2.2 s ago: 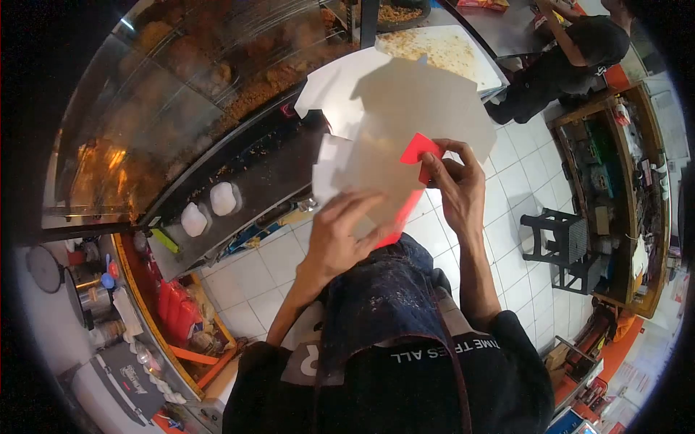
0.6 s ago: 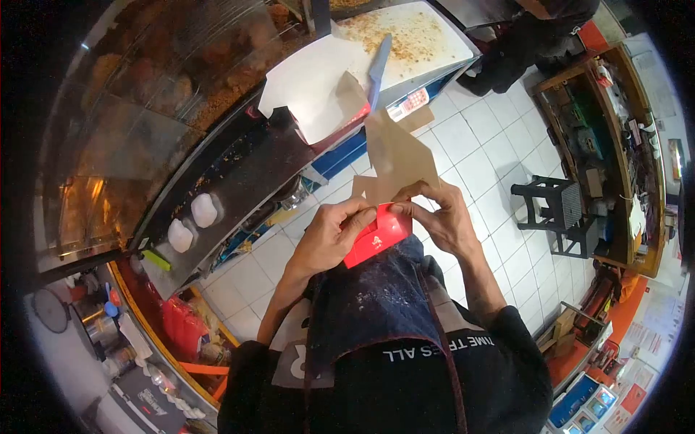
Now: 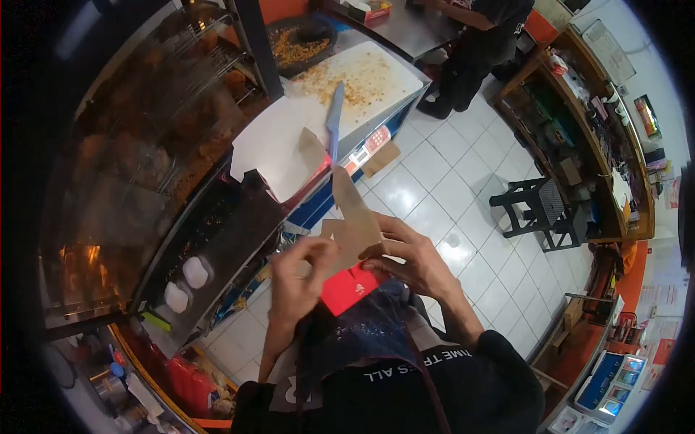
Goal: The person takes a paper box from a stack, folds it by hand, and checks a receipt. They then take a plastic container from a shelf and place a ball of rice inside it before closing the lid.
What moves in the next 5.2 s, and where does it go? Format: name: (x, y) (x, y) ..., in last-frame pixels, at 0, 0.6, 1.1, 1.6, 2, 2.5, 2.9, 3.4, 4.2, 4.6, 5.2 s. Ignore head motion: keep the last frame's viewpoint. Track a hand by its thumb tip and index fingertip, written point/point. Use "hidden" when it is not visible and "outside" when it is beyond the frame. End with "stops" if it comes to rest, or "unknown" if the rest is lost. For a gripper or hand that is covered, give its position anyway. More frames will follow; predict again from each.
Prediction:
red and white paper box: (352, 250) (332, 191) (377, 242) (387, 241) (394, 246) (387, 247) (386, 244) (348, 247) (224, 236) (204, 196) (204, 196)
left hand: (324, 245)/(325, 239) (283, 206)/(276, 190) (344, 205)/(339, 199) (355, 215)/(356, 204) (359, 229)/(367, 216) (361, 226)/(351, 210) (363, 224)/(351, 207) (308, 233)/(305, 213) (209, 269)/(190, 274) (135, 220)/(117, 214) unknown
right hand: (373, 265)/(369, 248) (423, 250)/(414, 237) (381, 206)/(380, 171) (393, 198)/(392, 190) (399, 188)/(401, 185) (384, 226)/(375, 215) (383, 229)/(369, 214) (336, 246)/(302, 224) (268, 177)/(238, 151) (172, 9)/outside unknown

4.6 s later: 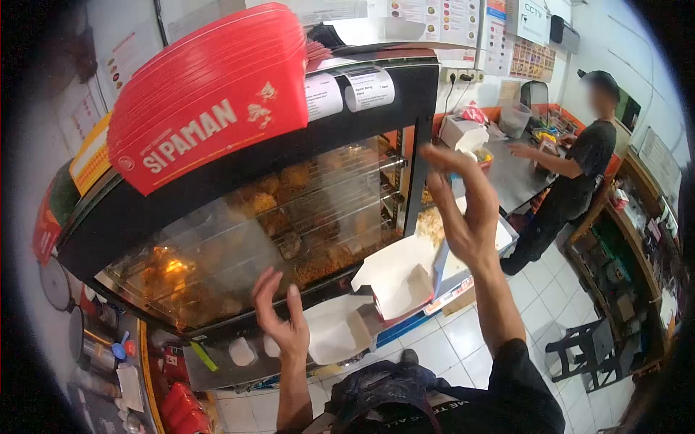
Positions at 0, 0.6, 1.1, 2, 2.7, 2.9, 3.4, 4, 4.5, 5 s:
long printed receipt: (369, 89) (366, 87) (367, 107) (372, 114) (372, 116) (373, 116) (373, 118) (372, 118) (366, 123) (355, 128)
left hand: (291, 285)/(275, 271) (388, 129)/(343, 101) (377, 130)/(368, 132) (378, 151)/(371, 148) (373, 154)/(367, 153) (374, 156)/(367, 152) (373, 159)/(366, 155) (371, 158)/(363, 155) (365, 162)/(358, 157) (352, 159)/(348, 157)
right hand: (432, 177)/(430, 148) (392, 56)/(373, 49) (397, 56)/(381, 58) (394, 53)/(371, 69) (391, 52)/(372, 66) (392, 52)/(371, 67) (389, 54)/(373, 68) (391, 50)/(378, 72) (387, 58)/(383, 78) (391, 54)/(389, 75)

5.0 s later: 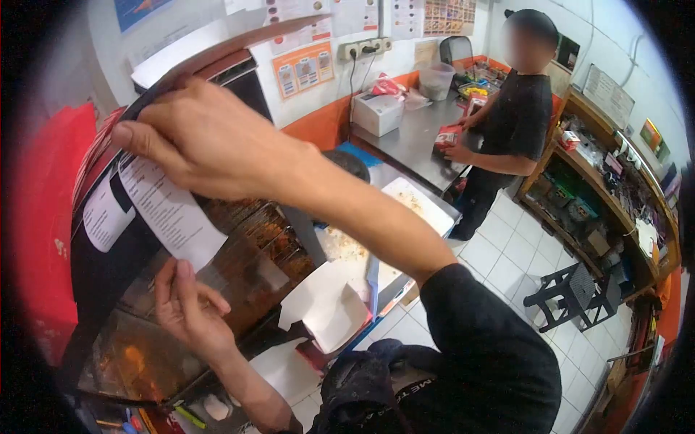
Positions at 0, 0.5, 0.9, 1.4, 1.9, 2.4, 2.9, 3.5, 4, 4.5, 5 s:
right hand: (120, 140)/(159, 144) (127, 142)/(164, 143) (126, 146)/(162, 146) (124, 141)/(161, 141) (128, 137)/(160, 141) (118, 137)/(163, 140) (118, 140)/(167, 137) (118, 137)/(170, 138) (121, 138)/(174, 136) (118, 139)/(173, 136) (124, 136)/(158, 135)

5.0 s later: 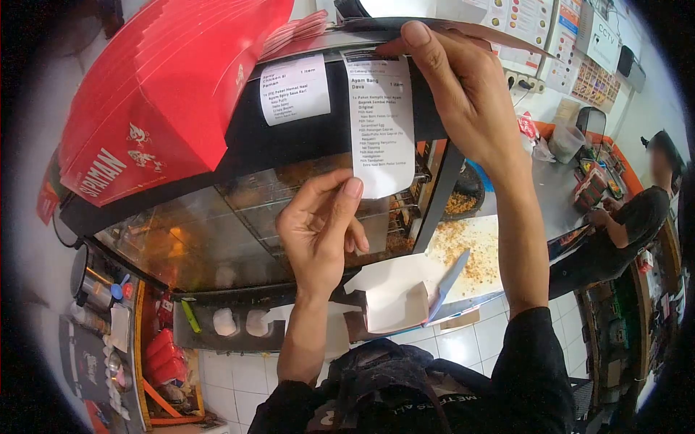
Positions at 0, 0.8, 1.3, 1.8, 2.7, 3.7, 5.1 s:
right hand: (410, 37)/(405, 59) (403, 31)/(388, 52) (410, 32)/(396, 52) (449, 141)/(432, 108) (399, 220)/(407, 153) (399, 223)/(405, 155) (392, 231)/(398, 160)

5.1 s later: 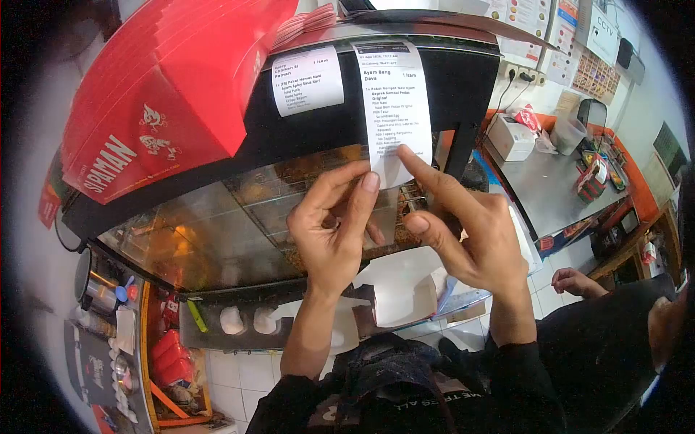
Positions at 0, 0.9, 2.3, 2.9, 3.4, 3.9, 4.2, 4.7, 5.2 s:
wrapped rice ball: (265, 320) (265, 320) hidden (262, 319) (333, 329) (392, 301) (389, 303) hidden hidden
left hand: (372, 178)/(370, 165) (371, 178)/(370, 164) (268, 281)/(264, 270) (276, 315)/(255, 304) (355, 334)/(329, 307) (392, 324)/(385, 312) (396, 322)/(389, 309) (277, 340)/(281, 343) (238, 316)/(215, 316)
right hand: (408, 218)/(412, 148) (411, 202)/(421, 129) (350, 301)/(349, 288) (295, 380)/(293, 372) (352, 327)/(359, 309) (393, 286)/(399, 280) (393, 294)/(401, 283) (388, 329)/(388, 316) (328, 366)/(328, 358)

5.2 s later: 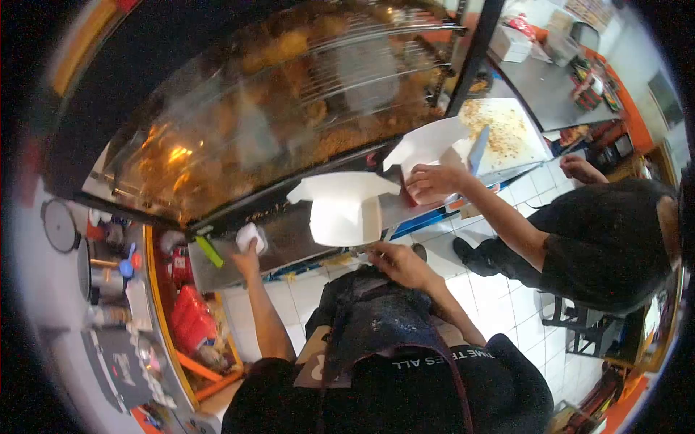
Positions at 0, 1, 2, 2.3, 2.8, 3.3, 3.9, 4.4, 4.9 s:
left hand: (255, 236)/(229, 245) (276, 229)/(250, 224) unknown
right hand: (377, 255)/(374, 247) (371, 259)/(368, 248) (365, 246)/(359, 231) (360, 255)/(353, 239) (389, 265)/(387, 252) (363, 259)/(358, 246) (314, 281)/(309, 271) (251, 336)/(255, 327) (187, 340)/(197, 334)

